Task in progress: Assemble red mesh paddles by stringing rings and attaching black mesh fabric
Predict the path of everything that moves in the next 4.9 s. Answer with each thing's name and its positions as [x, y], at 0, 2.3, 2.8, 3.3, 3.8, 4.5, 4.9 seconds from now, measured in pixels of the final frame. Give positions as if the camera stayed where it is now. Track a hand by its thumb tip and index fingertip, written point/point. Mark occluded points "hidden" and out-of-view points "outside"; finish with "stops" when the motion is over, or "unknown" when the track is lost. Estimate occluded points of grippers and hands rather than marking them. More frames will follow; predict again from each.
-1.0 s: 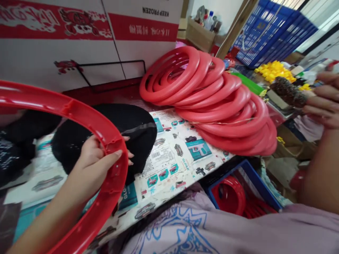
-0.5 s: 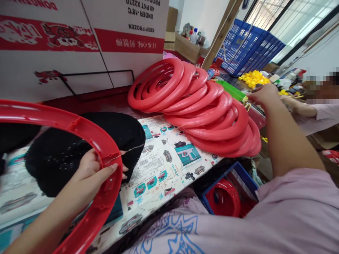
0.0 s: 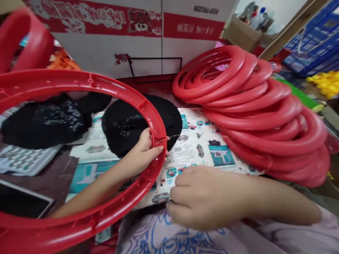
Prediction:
red plastic ring: [71, 157] [100, 147] [99, 143] [110, 173] [92, 165] [91, 165] [101, 169]
thin wire string: [177, 137] [215, 162] [212, 158] [212, 162] [213, 158] [211, 161] [207, 166]
left hand: [167, 146]/[161, 132] [177, 168]/[178, 140] [180, 174]/[179, 145] [176, 159]/[176, 143] [172, 169]/[174, 157] [178, 179]/[182, 157] [180, 182]/[184, 159]

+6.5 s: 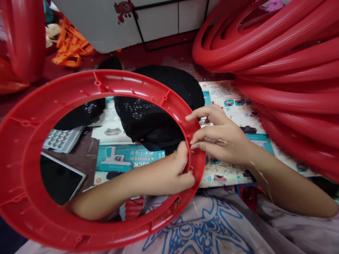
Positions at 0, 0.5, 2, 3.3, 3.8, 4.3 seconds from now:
thin wire string: [252, 164] [239, 167] [240, 165] [241, 183] [241, 162] [242, 162]
left hand: [193, 173]/[194, 158] [201, 159]/[197, 135] [205, 165]/[206, 144] [198, 165]/[200, 144] [192, 165]/[196, 143] [196, 169]/[202, 144]
right hand: [195, 142]/[192, 145] [193, 146]/[192, 148] [194, 148]/[194, 151] [191, 157]/[195, 161] [194, 145]/[189, 148] [193, 146]/[191, 147]

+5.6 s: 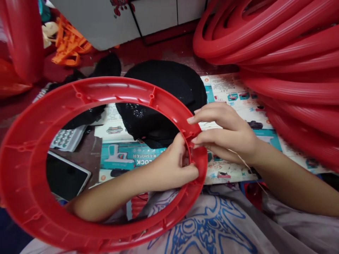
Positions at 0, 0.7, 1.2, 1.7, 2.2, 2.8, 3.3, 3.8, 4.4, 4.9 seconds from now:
red plastic ring: [104, 164] [112, 166] [113, 164] [115, 166] [114, 165] [116, 176] [116, 176] [112, 173] [117, 174] [111, 169]
thin wire string: [244, 162] [231, 155] [259, 153] [259, 156] [260, 137] [265, 92] [280, 136] [280, 121] [286, 143] [290, 182]
left hand: [200, 169]/[202, 138] [203, 158]/[202, 142] [201, 170]/[210, 148] [203, 173]/[215, 147] [211, 169]/[208, 144] [204, 163]/[199, 138] [203, 160]/[197, 137] [201, 160]/[197, 138] [210, 163]/[204, 139] [201, 173]/[204, 141]
right hand: [200, 139]/[194, 142] [199, 141]/[196, 143] [198, 144]/[194, 146] [198, 142]/[197, 147] [200, 140]/[197, 145] [196, 139]/[196, 145] [198, 145]/[198, 149] [199, 140]/[196, 140] [196, 144]/[194, 145] [197, 143]/[194, 142]

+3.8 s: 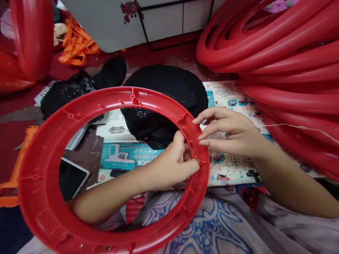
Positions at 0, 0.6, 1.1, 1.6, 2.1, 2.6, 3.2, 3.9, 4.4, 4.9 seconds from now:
red plastic ring: [115, 171] [121, 171] [113, 166] [120, 169] [121, 171] [123, 174] [118, 172] [117, 173] [111, 167] [120, 170]
thin wire string: [278, 125] [284, 146] [287, 182] [274, 143] [265, 158] [244, 164] [259, 153] [245, 158] [259, 163] [247, 163]
left hand: [203, 161]/[199, 139] [212, 163]/[206, 140] [202, 174]/[206, 143] [205, 184]/[213, 155] [206, 187]/[216, 161] [210, 186]/[216, 157] [198, 165]/[200, 139] [203, 152]/[200, 136] [200, 170]/[202, 146] [211, 165]/[207, 141]
right hand: [202, 141]/[199, 141] [198, 144]/[196, 145] [199, 144]/[197, 143] [203, 148]/[201, 151] [205, 156]/[201, 157] [203, 148]/[201, 152] [198, 143]/[195, 142] [198, 144]/[196, 145] [199, 143]/[196, 145] [201, 142]/[197, 146]

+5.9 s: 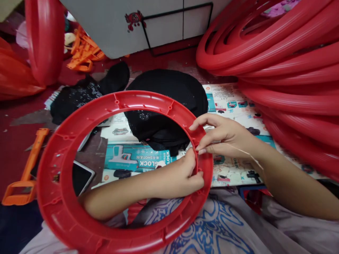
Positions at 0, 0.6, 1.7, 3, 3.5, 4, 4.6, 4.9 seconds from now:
red plastic ring: [126, 172] [125, 171] [129, 171] [117, 167] [118, 165] [122, 160] stops
thin wire string: [249, 155] [248, 156] [241, 161] [198, 155] [200, 156] [199, 151] stops
left hand: [205, 177]/[209, 153] [206, 179]/[207, 156] [207, 179]/[210, 153] [206, 173]/[206, 159] [205, 172]/[205, 161] [205, 175]/[206, 160] [205, 177]/[206, 163] [205, 177]/[204, 163]
right hand: [199, 152]/[198, 153] [201, 151]/[199, 152] [203, 145]/[203, 148] unknown

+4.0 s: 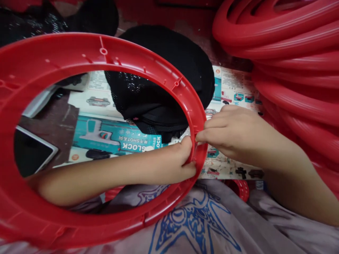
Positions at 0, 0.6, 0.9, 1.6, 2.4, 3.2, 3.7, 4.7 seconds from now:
red plastic ring: [96, 139] [97, 137] [97, 139] [110, 144] [117, 141] [116, 141] [116, 143] [121, 146]
thin wire string: [195, 141] [196, 143] [196, 142] [196, 137] [201, 143] [203, 143] [201, 144] [201, 147]
left hand: [197, 167]/[199, 151] [197, 169]/[199, 155] [197, 169]/[197, 155] [207, 149]/[201, 133] [196, 175]/[213, 151] [205, 176]/[212, 150] [202, 179]/[213, 153] [216, 164]/[213, 145]
right hand: [206, 137]/[201, 143] [201, 137]/[200, 142] [200, 140]/[208, 143] [201, 135]/[202, 138] [213, 134]/[206, 140] [214, 136]/[208, 139] [214, 140]/[206, 143] [207, 144]/[211, 147]

